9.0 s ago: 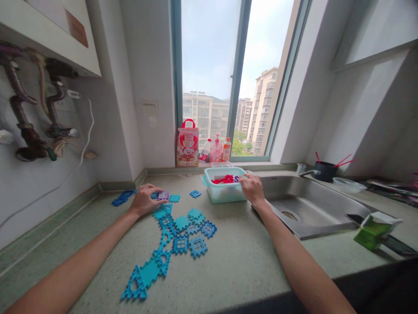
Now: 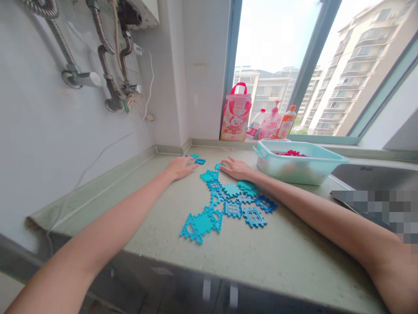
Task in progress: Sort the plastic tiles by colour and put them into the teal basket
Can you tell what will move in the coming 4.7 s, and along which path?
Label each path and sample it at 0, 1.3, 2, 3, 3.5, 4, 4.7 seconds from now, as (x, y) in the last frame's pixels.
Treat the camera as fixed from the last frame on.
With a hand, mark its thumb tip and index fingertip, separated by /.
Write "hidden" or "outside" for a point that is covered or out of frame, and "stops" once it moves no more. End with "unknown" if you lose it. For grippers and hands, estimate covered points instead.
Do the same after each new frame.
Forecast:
teal tile piece with arched triangular ends: (202, 224) (202, 224) (202, 224) (186, 240) (230, 157) (229, 165) (232, 165)
left hand: (197, 165)/(194, 160) (198, 171)/(209, 169) (205, 173)/(200, 172) (204, 170)/(200, 171) (203, 169)/(200, 170) (179, 152)/(184, 150) (200, 168)/(202, 164)
right hand: (219, 167)/(219, 162) (219, 170)/(216, 167) (216, 163)/(213, 162) (193, 247)/(181, 228) (229, 162)/(231, 157) (233, 163)/(232, 163) (239, 166)/(230, 161)

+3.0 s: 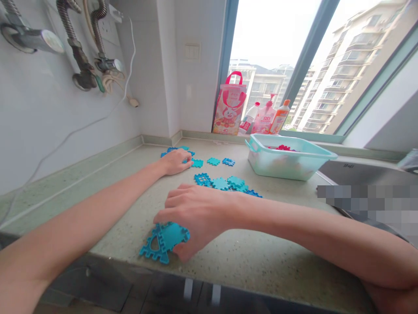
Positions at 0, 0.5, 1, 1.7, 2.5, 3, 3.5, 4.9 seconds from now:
teal tile piece with arched triangular ends: (167, 239) (221, 150) (220, 159) (222, 159) (215, 160) (220, 161) stops
teal triangular tile: (203, 195) (203, 195) (203, 195) (203, 195) (203, 195) (203, 195) (203, 195) (190, 189)
blue lattice square tile: (203, 180) (203, 180) (203, 180) (203, 180) (203, 180) (203, 180) (201, 174) (182, 171)
light teal square tile: (221, 183) (221, 183) (221, 183) (221, 183) (221, 183) (221, 183) (206, 175) (191, 161)
blue four-pane window tile: (220, 204) (220, 204) (220, 204) (220, 204) (220, 204) (220, 204) (207, 191) (214, 194)
left hand: (193, 163)/(189, 164) (192, 163)/(189, 164) (167, 143)/(172, 142) (188, 161)/(191, 157) (190, 167)/(193, 160) (210, 178)/(214, 175) (207, 178)/(207, 176) (189, 162)/(189, 162)
right hand: (173, 247)/(161, 226) (219, 156)/(222, 150) (224, 156)/(223, 156) (229, 160)/(221, 155) (218, 163)/(219, 159) (227, 178)/(227, 173) (221, 167)/(218, 165) (191, 191)/(191, 186)

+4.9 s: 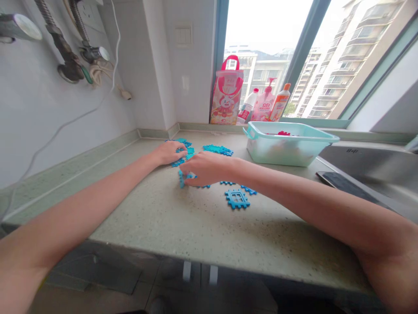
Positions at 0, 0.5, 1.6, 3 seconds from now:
teal triangular tile: (185, 178) (206, 155) (207, 161) hidden
blue lattice square tile: (176, 161) (167, 174) stops
light teal square tile: (188, 153) (185, 158) (188, 164) (191, 163)
left hand: (186, 153)/(186, 153) (184, 164)/(178, 160) (185, 171)/(185, 163) (196, 168)/(192, 161)
right hand: (187, 180)/(188, 176) (208, 158)/(208, 157) (208, 155)/(208, 160) (198, 160)/(198, 161)

